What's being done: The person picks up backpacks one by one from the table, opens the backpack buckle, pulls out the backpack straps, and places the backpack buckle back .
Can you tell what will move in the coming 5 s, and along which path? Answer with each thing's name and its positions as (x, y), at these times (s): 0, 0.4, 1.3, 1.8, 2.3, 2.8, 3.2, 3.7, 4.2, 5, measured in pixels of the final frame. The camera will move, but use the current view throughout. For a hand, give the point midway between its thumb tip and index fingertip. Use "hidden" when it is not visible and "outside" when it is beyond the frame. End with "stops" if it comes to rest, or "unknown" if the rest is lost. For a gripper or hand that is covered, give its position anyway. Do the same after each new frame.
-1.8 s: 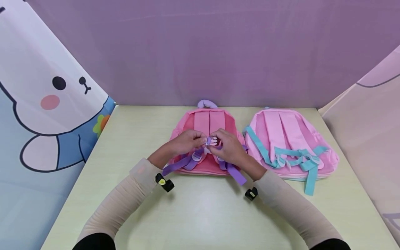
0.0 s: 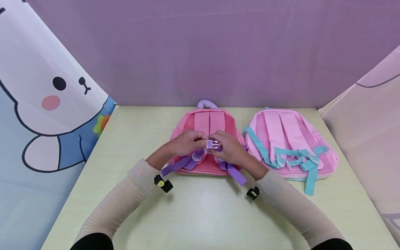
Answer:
pink backpack's purple strap with buckle: (212, 144) (210, 146) (205, 151) (206, 152) (208, 153) (207, 154) (206, 156) (209, 155) (210, 154) hidden
left hand: (207, 144) (205, 146) (199, 149) (202, 148) (203, 153) (204, 158) (203, 161) (205, 158) (206, 160) unknown
right hand: (207, 146) (208, 149) (211, 156) (212, 157) (211, 160) (209, 165) (205, 168) (210, 153) (211, 150) unknown

